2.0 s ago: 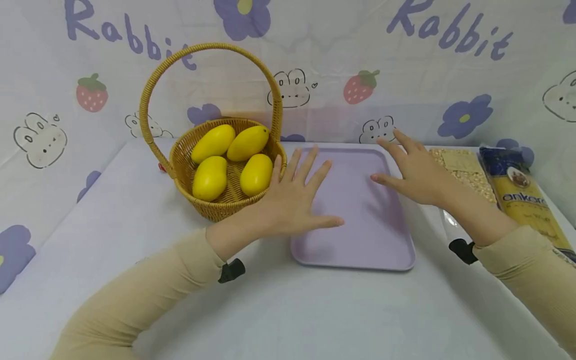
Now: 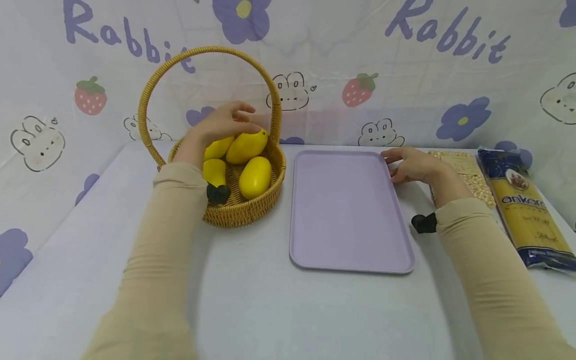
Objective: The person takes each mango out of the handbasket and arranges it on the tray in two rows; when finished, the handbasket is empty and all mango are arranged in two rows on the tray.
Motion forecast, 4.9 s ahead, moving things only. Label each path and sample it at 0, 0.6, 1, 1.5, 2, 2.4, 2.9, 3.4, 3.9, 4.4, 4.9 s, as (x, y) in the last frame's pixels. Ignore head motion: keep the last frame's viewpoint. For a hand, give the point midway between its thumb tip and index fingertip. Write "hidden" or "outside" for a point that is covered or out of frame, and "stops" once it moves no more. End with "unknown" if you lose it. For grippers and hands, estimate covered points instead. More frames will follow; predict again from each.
yellow mango: (247, 147) (247, 146) (248, 146) (248, 146) (249, 139) (254, 129) (286, 121) (322, 115) (348, 130) (350, 139) (356, 149)
left hand: (265, 125) (266, 138) (268, 144) (267, 145) (266, 137) (269, 125) (291, 116) (318, 111) (337, 130) (346, 141) (351, 152)

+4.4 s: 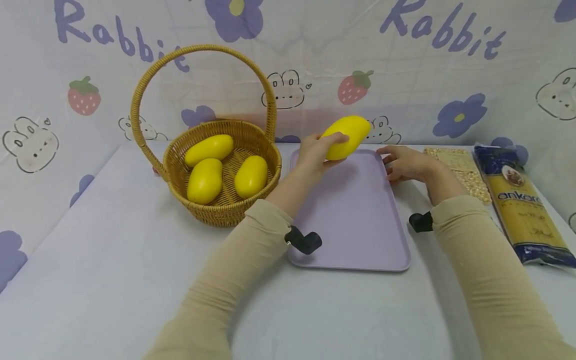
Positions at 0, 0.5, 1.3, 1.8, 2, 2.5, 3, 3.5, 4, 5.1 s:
yellow mango: (346, 137) (352, 147) (351, 160) stops
left hand: (341, 139) (347, 150) (344, 161) (344, 169) (342, 167) (344, 167) (340, 159) (341, 124) (312, 115) (265, 143)

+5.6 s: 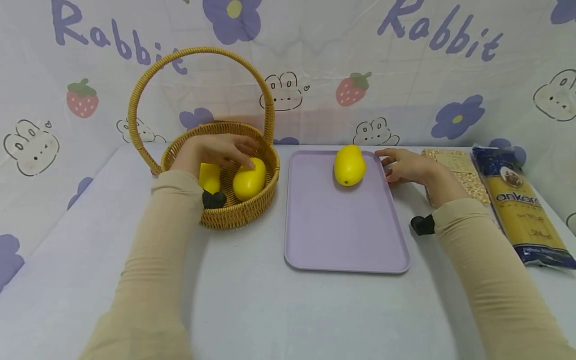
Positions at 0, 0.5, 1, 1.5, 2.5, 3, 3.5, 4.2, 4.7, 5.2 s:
yellow mango: (249, 179) (251, 179) (252, 179) (247, 174) (290, 135) (309, 129) (323, 123) (322, 136) (320, 148) (317, 157)
left hand: (265, 160) (266, 167) (266, 168) (264, 165) (301, 125) (316, 117) (326, 115) (322, 127) (319, 141) (317, 149)

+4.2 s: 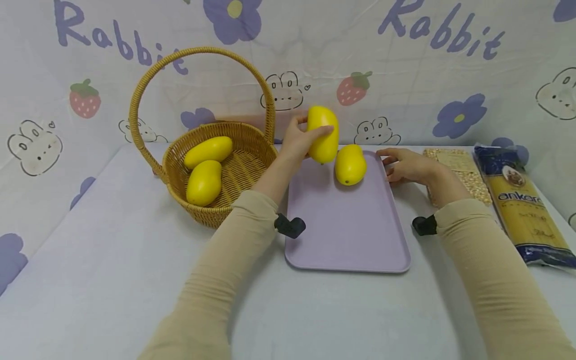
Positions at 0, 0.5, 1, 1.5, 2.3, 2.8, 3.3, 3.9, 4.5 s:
yellow mango: (322, 135) (320, 148) (318, 157) (318, 160) (317, 160) (320, 160) (315, 160) stops
left hand: (323, 127) (320, 141) (318, 148) (316, 153) (312, 151) (317, 149) (318, 136) (295, 119) (266, 110)

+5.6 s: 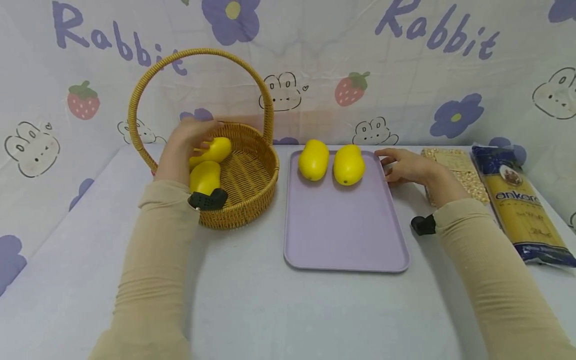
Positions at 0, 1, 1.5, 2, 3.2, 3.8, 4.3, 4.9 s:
yellow mango: (205, 179) (210, 181) (213, 183) (216, 186) (252, 153) (287, 151) (323, 161) (345, 170)
left hand: (228, 131) (242, 159) (243, 172) (242, 180) (270, 135) (298, 131) (326, 142) (344, 154)

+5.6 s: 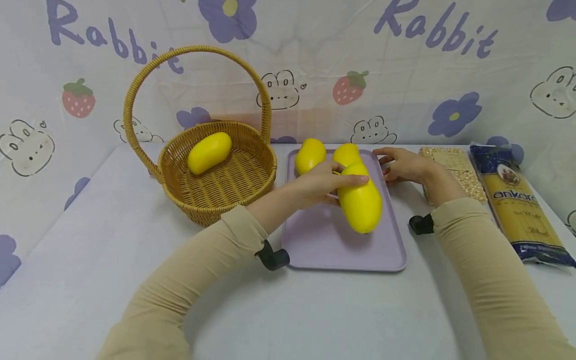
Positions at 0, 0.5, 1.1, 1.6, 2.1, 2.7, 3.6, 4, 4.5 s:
yellow mango: (360, 198) (358, 218) (357, 220) stops
left hand: (357, 178) (357, 194) (356, 197) (352, 200) (349, 199) (337, 163) (285, 106) (265, 98) (246, 102)

